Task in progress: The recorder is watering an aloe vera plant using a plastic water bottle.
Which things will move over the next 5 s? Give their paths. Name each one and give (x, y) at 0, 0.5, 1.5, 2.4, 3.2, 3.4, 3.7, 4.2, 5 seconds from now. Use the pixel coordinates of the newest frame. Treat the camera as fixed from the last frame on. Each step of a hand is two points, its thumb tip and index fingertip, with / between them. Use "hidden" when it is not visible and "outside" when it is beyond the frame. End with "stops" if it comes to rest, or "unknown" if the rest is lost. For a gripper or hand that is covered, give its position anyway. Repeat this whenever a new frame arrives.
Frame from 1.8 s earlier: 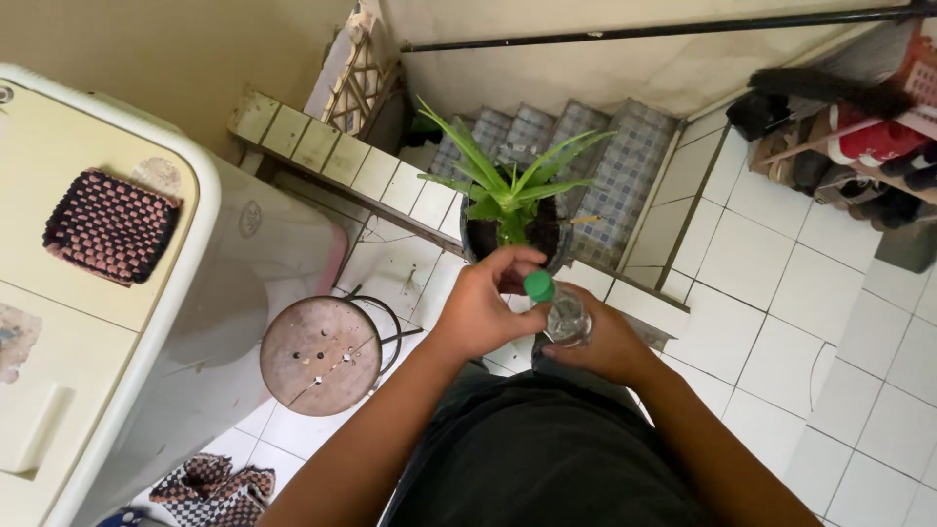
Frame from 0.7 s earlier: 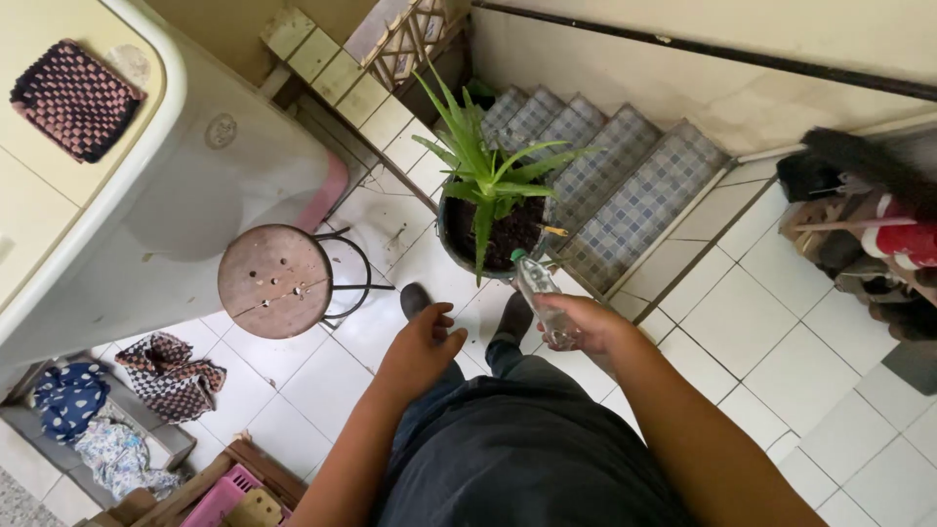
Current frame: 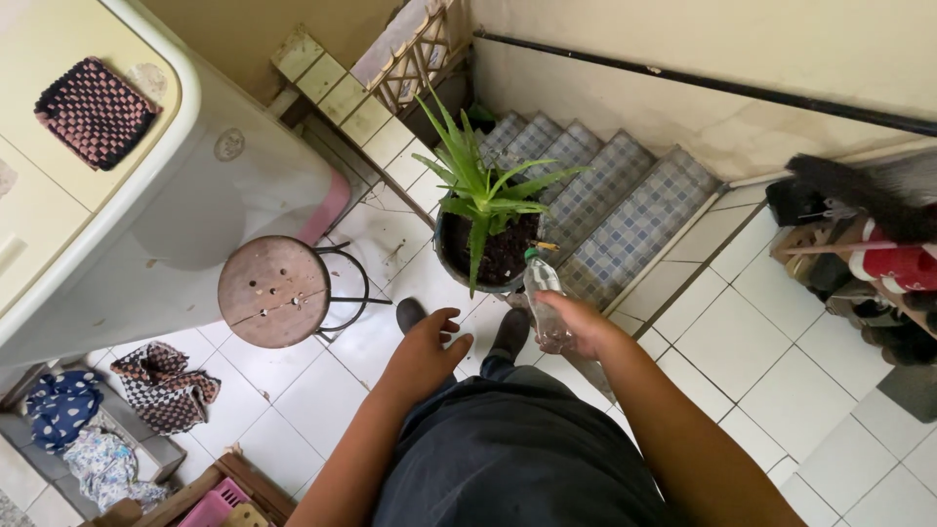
clear plastic bottle with green cap: (546, 300) (555, 318) (567, 319) (535, 317) (587, 298) (583, 292) (581, 279) (590, 259) (503, 272)
left hand: (469, 337)/(456, 311) (474, 337)/(460, 312) (424, 310)/(412, 295) (514, 252)/(545, 268) (429, 312)/(420, 309) (412, 322)/(404, 317) (422, 317)/(415, 309) (390, 283)/(384, 275) (311, 236)/(316, 227)
right hand: (537, 294)/(535, 313) (547, 315)/(548, 331) (554, 317)/(556, 330) (570, 315)/(540, 294) (567, 307)/(584, 276) (564, 300)/(578, 272) (570, 283)/(586, 258) (569, 263)/(587, 235) (481, 264)/(511, 254)

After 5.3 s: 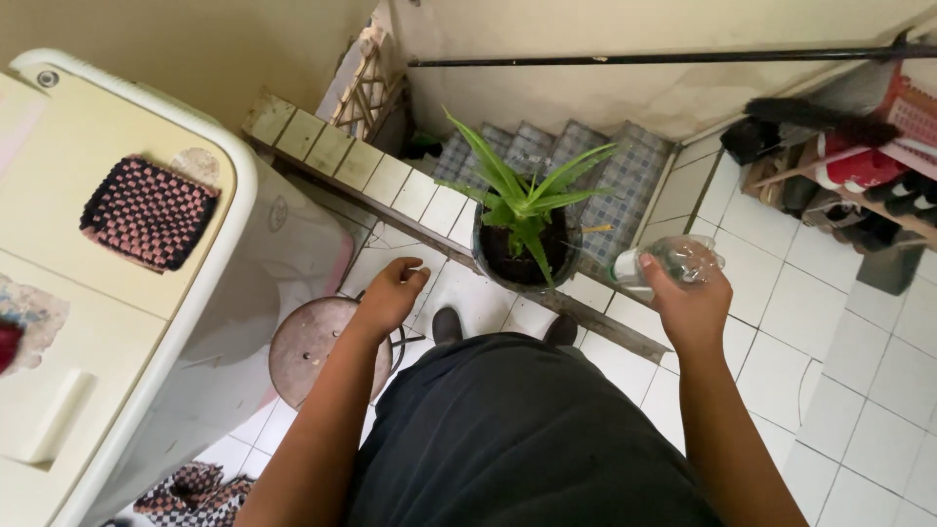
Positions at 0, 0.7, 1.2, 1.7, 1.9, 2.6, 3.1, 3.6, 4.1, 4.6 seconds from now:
clear plastic bottle with green cap: (665, 263) (677, 264) (682, 255) (635, 225) (622, 225) (639, 242) (663, 315) (639, 330) (668, 290) (682, 251)
left hand: (424, 271)/(416, 262) (445, 262)/(437, 254) (458, 267)/(450, 259) (442, 281)/(433, 275) (435, 287)/(425, 280) (440, 288)/(431, 280) (465, 280)/(457, 270) (452, 289)/(445, 278) (448, 284)/(438, 274) (451, 276)/(443, 267)
right hand: (648, 259)/(665, 247) (661, 259)/(674, 248) (662, 254)/(676, 236) (614, 225)/(628, 208) (601, 229)/(613, 212) (631, 239)/(640, 219) (654, 306)/(660, 297) (626, 328)/(635, 321) (651, 286)/(663, 274) (667, 245)/(682, 238)

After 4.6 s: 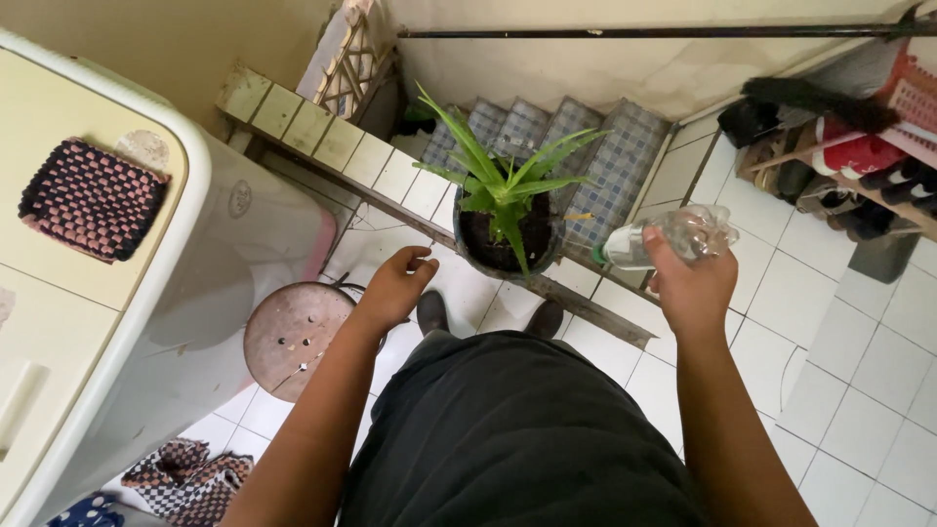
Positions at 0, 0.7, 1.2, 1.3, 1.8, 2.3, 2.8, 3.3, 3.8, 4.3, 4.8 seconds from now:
clear plastic bottle with green cap: (668, 239) (682, 164) (661, 159) (657, 163) (656, 172) (655, 185) (644, 201) (669, 185) (662, 213) (678, 211) (671, 222)
right hand: (651, 233)/(668, 225) (663, 152)/(674, 150) (640, 155)/(653, 154) (633, 158)/(647, 159) (636, 166)/(649, 161) (634, 178)/(650, 175) (627, 191)/(646, 183) (653, 178)/(668, 170) (647, 203)/(659, 196) (656, 206)/(673, 196) (651, 215)/(670, 207)

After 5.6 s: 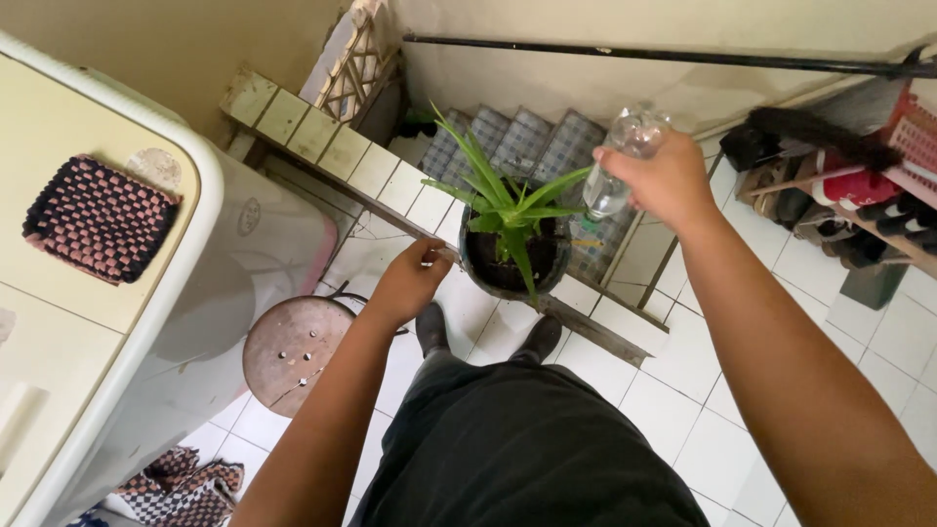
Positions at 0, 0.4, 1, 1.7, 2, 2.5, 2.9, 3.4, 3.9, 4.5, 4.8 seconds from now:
clear plastic bottle with green cap: (619, 164) (594, 74) (589, 49) (603, 58) (601, 59) (597, 55) (592, 50) (593, 50) (605, 78) (594, 55) (591, 54)
right hand: (598, 154)/(615, 164) (573, 58)/(587, 67) (568, 30)/(585, 41) (582, 39)/(603, 51) (582, 39)/(598, 49) (578, 36)/(594, 46) (574, 30)/(587, 39) (572, 36)/(592, 40) (584, 63)/(600, 71) (577, 39)/(590, 46) (572, 38)/(586, 47)

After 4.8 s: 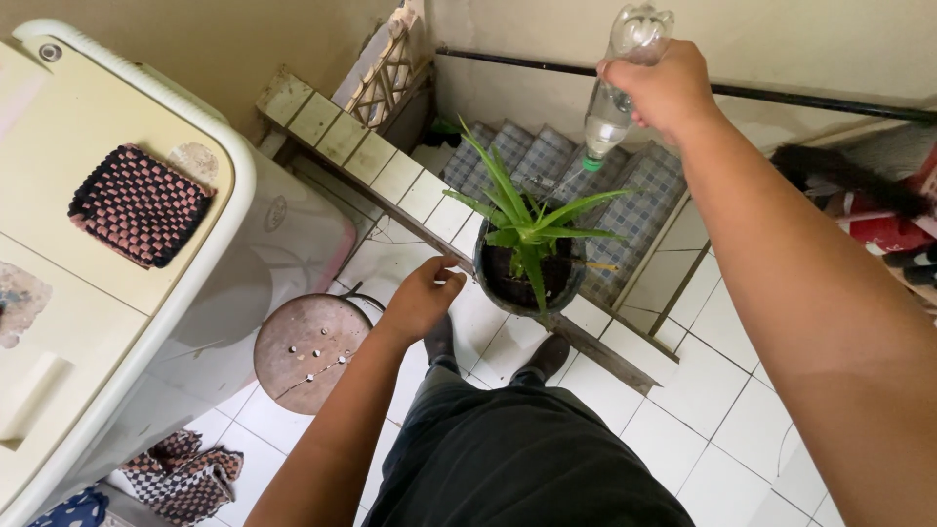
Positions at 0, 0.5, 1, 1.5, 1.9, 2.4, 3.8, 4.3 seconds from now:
clear plastic bottle with green cap: (619, 83) (570, 139) (542, 171) (584, 275) (577, 312) (571, 322) (586, 315) (662, 317)
left hand: (460, 278)/(455, 263) (463, 277)/(457, 263) (443, 287)/(437, 272) (423, 302)/(419, 287) (416, 304)/(413, 290) (416, 304)/(413, 290) (417, 302)/(416, 288) (431, 305)/(429, 291)
right hand: (602, 67)/(614, 76) (545, 145)/(560, 134) (515, 186)/(532, 158) (561, 276)/(581, 254) (555, 311)/(575, 294) (546, 318)/(569, 301) (560, 310)/(582, 300) (663, 306)/(665, 300)

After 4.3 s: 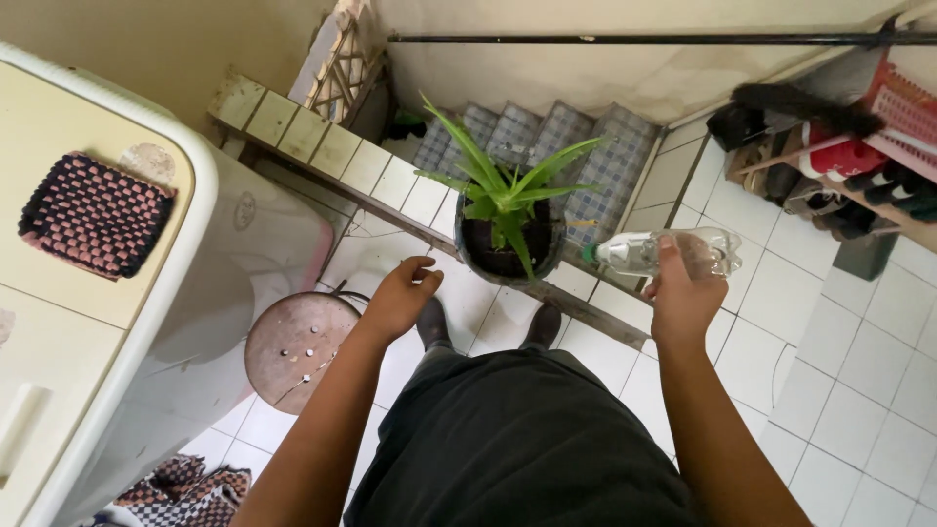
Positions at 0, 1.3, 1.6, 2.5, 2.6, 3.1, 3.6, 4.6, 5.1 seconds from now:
clear plastic bottle with green cap: (665, 253) (445, 409) (276, 400) (15, 319) (15, 319) (15, 319) hidden hidden hidden
aloe vera plant in dark pot: (509, 224) (509, 224) (509, 224) (509, 224) (509, 224) (509, 224) (509, 224) (494, 222) (485, 224)
left hand: (437, 276)/(432, 265) (476, 440)/(430, 387) (273, 409)/(250, 385) (114, 329)/(45, 360) (211, 358)/(170, 358) (380, 412)/(369, 406) (451, 298)/(458, 309) (443, 281)/(465, 293) (406, 242)/(422, 262)
right hand: (666, 240)/(666, 236) (477, 342)/(478, 352) (341, 364)/(343, 360) (289, 306)/(289, 300) (370, 304)/(367, 298) (574, 339)/(572, 345) (586, 196)/(583, 202) (552, 201)/(541, 191) (551, 249)/(550, 234)

